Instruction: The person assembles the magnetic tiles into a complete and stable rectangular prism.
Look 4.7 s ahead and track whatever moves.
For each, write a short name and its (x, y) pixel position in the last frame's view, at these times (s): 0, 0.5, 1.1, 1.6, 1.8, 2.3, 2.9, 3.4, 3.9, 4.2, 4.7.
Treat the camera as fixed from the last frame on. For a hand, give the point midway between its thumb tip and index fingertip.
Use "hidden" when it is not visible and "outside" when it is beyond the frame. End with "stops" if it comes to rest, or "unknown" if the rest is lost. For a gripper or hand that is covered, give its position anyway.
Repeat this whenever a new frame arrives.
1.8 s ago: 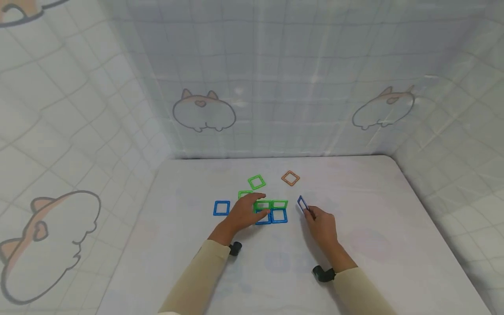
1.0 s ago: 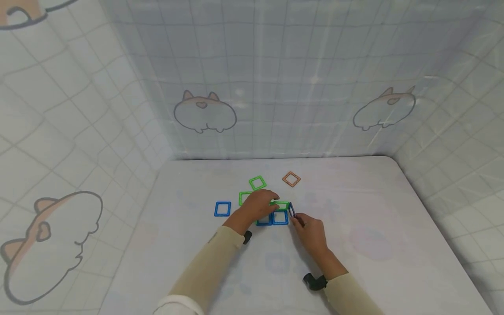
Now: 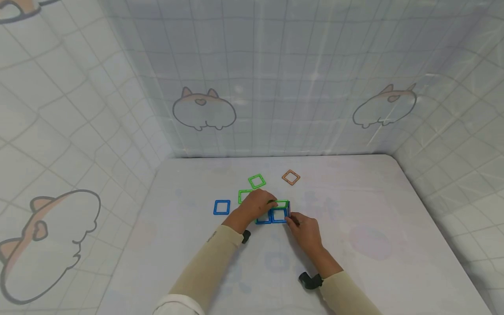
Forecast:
left hand: (271, 205) (270, 205) (271, 205) (271, 205) (269, 203) (260, 203) (255, 209) stops
right hand: (280, 218) (280, 219) (279, 219) (287, 207) (293, 201) (296, 195) (293, 187) (286, 183) (285, 186) (288, 184) (292, 183)

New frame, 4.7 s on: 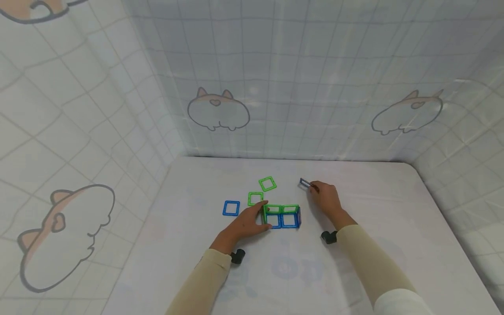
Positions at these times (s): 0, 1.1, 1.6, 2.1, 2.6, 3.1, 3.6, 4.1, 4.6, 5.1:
orange and blue square magnetic tile: (306, 185) (302, 191) (294, 200) (280, 213) (274, 219) stops
right hand: (304, 187) (300, 193) (293, 202) (280, 216) (273, 221) stops

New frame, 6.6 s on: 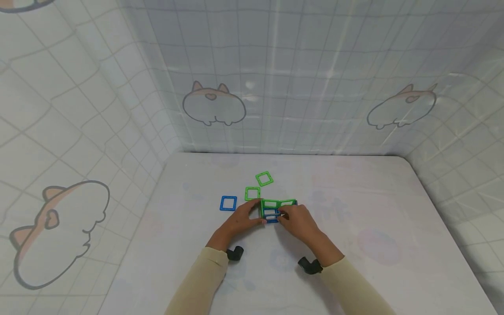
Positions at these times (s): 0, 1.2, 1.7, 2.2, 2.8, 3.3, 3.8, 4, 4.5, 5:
blue square magnetic tile: (228, 203) (228, 203) (229, 204) (233, 206) (236, 212) (236, 214) (238, 222) (239, 223) (252, 223) (267, 227)
left hand: (258, 211) (229, 202) (227, 204) (227, 207) (230, 215) (231, 215) (231, 218) (233, 219) (246, 221) (260, 223)
right hand: (271, 217) (277, 221) (282, 228) (284, 231) (291, 224) (291, 220) stops

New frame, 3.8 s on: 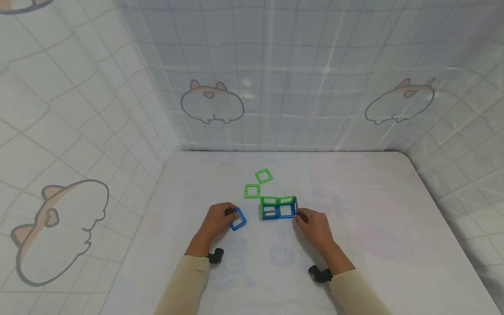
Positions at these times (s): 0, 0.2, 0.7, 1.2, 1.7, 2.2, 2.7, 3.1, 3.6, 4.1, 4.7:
blue square magnetic tile: (237, 219) (239, 220) (251, 219) (265, 223) (275, 224) (285, 224) (288, 219) (288, 214) stops
left hand: (230, 214) (232, 216) (245, 218) (259, 219) (271, 224) (278, 223) (278, 219) (278, 214) stops

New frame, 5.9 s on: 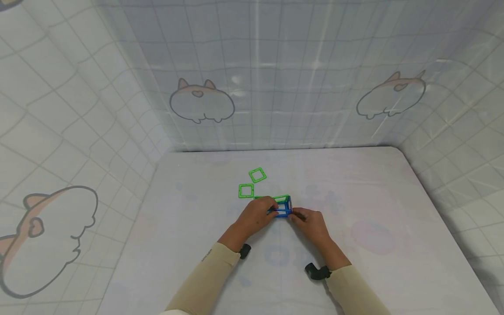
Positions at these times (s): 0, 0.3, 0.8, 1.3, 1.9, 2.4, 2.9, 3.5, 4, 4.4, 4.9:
left hand: (272, 212) (272, 213) (272, 214) (272, 214) (261, 199) (250, 193) (238, 185) (234, 187) (236, 191) (238, 193) (241, 197)

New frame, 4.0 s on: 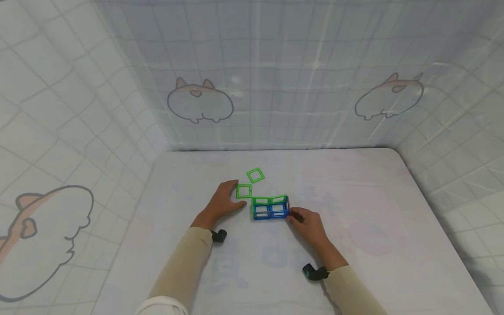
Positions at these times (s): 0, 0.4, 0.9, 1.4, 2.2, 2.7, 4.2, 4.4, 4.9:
green square magnetic tile: (244, 191) (246, 193) (248, 196) (246, 197) (241, 189) (258, 201) (261, 206) stops
left hand: (234, 192) (236, 194) (239, 198) (236, 199) (231, 193) (249, 205) (253, 209) stops
right hand: (282, 215) (283, 215) (283, 215) (283, 214) (279, 204) (274, 196) (266, 200) stops

